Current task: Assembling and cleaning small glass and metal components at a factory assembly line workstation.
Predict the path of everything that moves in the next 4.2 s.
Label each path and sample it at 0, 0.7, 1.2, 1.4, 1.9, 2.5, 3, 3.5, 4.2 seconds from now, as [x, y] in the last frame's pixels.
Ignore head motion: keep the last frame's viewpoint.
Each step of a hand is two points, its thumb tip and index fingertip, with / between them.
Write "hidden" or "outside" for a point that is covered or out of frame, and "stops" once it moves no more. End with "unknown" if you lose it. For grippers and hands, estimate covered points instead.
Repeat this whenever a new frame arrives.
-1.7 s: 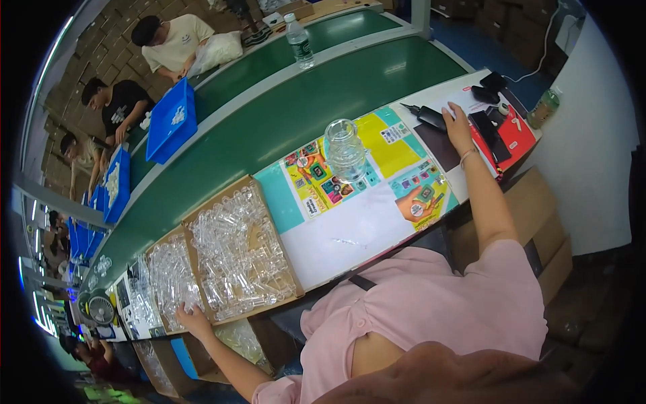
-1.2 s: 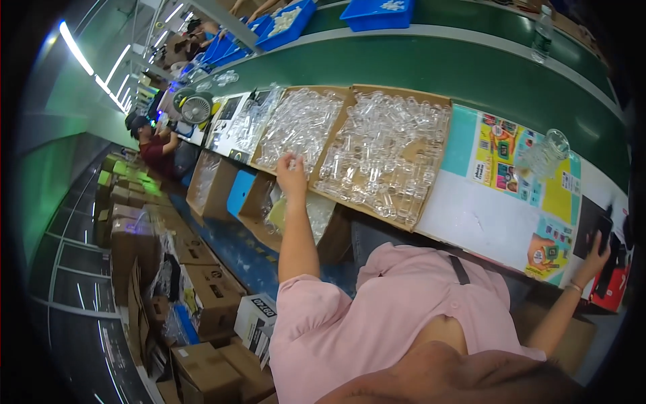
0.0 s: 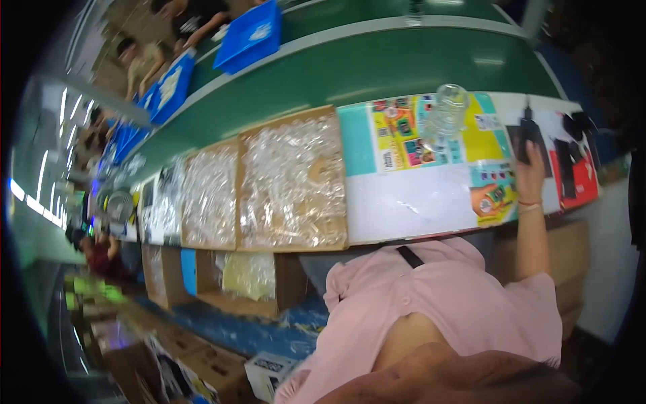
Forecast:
black glue bottle: [527, 136] [511, 131] [508, 138] stops
yellow cloth: [248, 275] [248, 275] [248, 275] [248, 275] [248, 275] [248, 275] [237, 269] [197, 284] [239, 317]
left hand: [269, 329]/[271, 316] [281, 290]/[276, 288] [264, 280]/[254, 276] [258, 291]/[252, 290] [260, 291]/[258, 290] [260, 291]/[257, 291] [245, 275]/[237, 276] [211, 292]/[200, 286] [244, 286]/[234, 273]
right hand: [532, 147]/[528, 139] [508, 124]/[513, 119] [522, 144]/[527, 136] [483, 196]/[490, 180] [351, 236]/[330, 227] [352, 232]/[340, 226] [368, 223]/[354, 221] [270, 252]/[240, 250] [227, 272]/[233, 286]

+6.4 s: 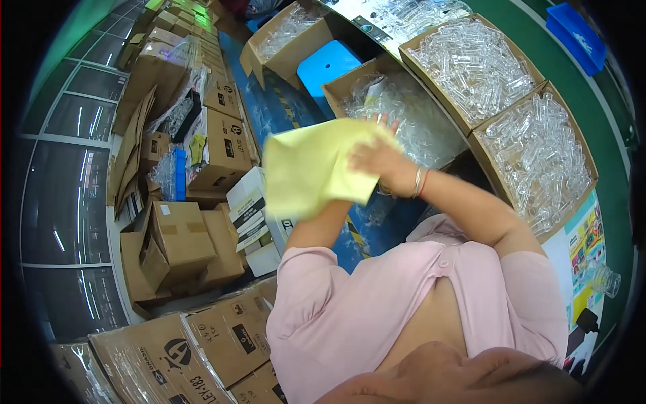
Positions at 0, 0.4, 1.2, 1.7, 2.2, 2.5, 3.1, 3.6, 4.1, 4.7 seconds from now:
yellow cloth: [321, 167] [408, 107] [407, 132] [423, 141] stops
left hand: [381, 147]/[390, 129] [378, 139]/[384, 122] [390, 144]/[397, 131] [372, 132]/[382, 115] [385, 124]/[385, 112] [369, 100]/[393, 92] [431, 123]/[443, 88] [539, 191]/[558, 161] [562, 74]/[564, 66] [507, 90]/[499, 83]
right hand: [373, 144]/[361, 128] [409, 126]/[411, 115] [385, 141]/[384, 131] [417, 109]/[397, 118] [413, 103]/[386, 108] [391, 138]/[384, 114] [424, 165]/[431, 122] [608, 234]/[594, 182] [524, 298]/[534, 287] [557, 363]/[565, 369]

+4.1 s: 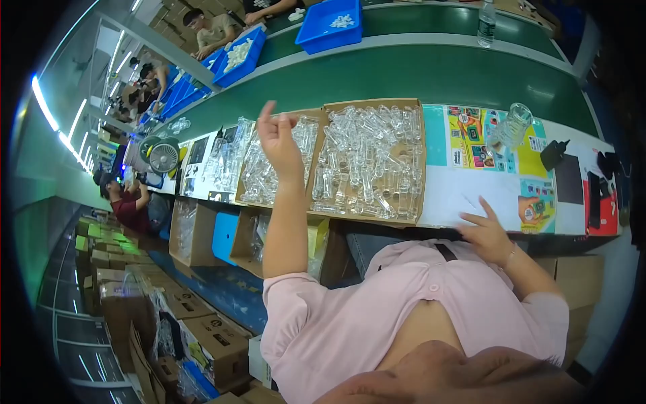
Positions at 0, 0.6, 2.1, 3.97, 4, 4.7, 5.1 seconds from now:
black glue bottle: [553, 155] [553, 155] [537, 204] [516, 203] [516, 204] [518, 208] [520, 220]
clear glass tube: hidden hidden [461, 197] [464, 203] [464, 203] [464, 208] [456, 210]
left hand: [287, 119]/[286, 110] [314, 147]/[307, 148] [454, 212]/[453, 196] [455, 228]/[445, 213] [455, 228]/[445, 213] [455, 232]/[445, 218] [453, 230]/[449, 218]
right hand: [469, 239]/[461, 227] [576, 203]/[587, 191] [537, 221]/[550, 203] [514, 216]/[509, 188] [512, 214]/[510, 189] [516, 223]/[508, 194] [509, 231]/[511, 205]

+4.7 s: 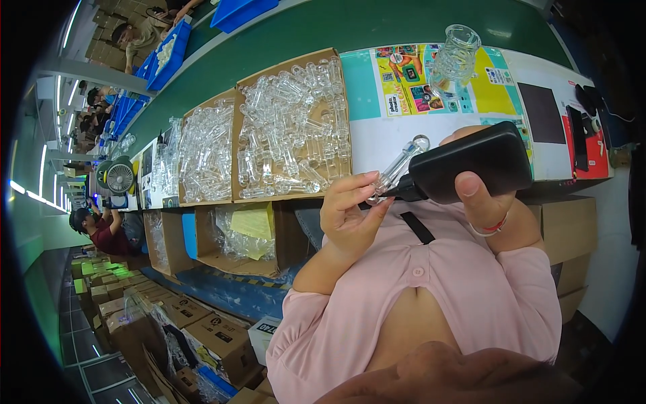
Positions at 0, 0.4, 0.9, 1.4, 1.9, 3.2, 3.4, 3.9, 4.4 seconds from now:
black glue bottle: [464, 166] [470, 183] [472, 213] [461, 239] [460, 235] [486, 120] [483, 119] [491, 127] [506, 152]
clear glass tube: [399, 168] [388, 173] [376, 189] [381, 193] [386, 190] [373, 136] stops
clear glass tube: hidden hidden hidden hidden hidden hidden [313, 119] [340, 104] [419, 171]
left hand: [390, 201]/[367, 188] [389, 199]/[371, 188] [387, 205]/[360, 179] [383, 213]/[366, 179] [384, 207]/[359, 181] [322, 131]/[310, 126] [331, 127]/[314, 127] [339, 128]/[328, 117] [397, 193]/[392, 166]
right hand: [459, 193]/[448, 145] [452, 203]/[453, 162] [446, 236]/[465, 185] [444, 273]/[459, 216] [443, 267]/[457, 212] [500, 107]/[485, 109] [497, 107]/[483, 111] [507, 115]/[489, 115] [536, 152]/[506, 123]

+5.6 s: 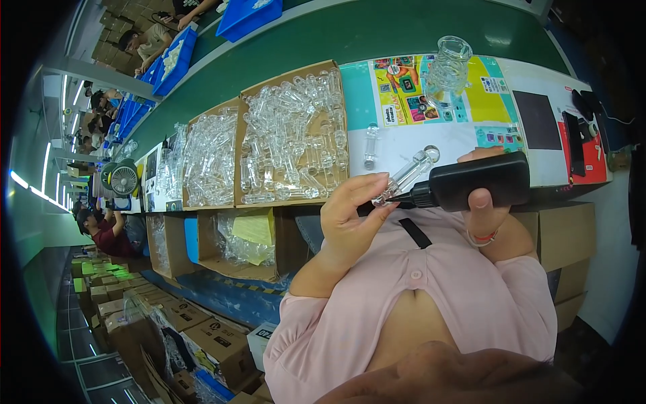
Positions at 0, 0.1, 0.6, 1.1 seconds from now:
black glue bottle: [472, 184] [474, 181] [460, 229] [473, 211]
clear glass tube: [406, 176] [405, 176] [392, 177] [387, 198]
right hand: [470, 199]/[463, 158] [477, 194]/[465, 157] [438, 249]/[452, 205] [467, 246]/[467, 186]

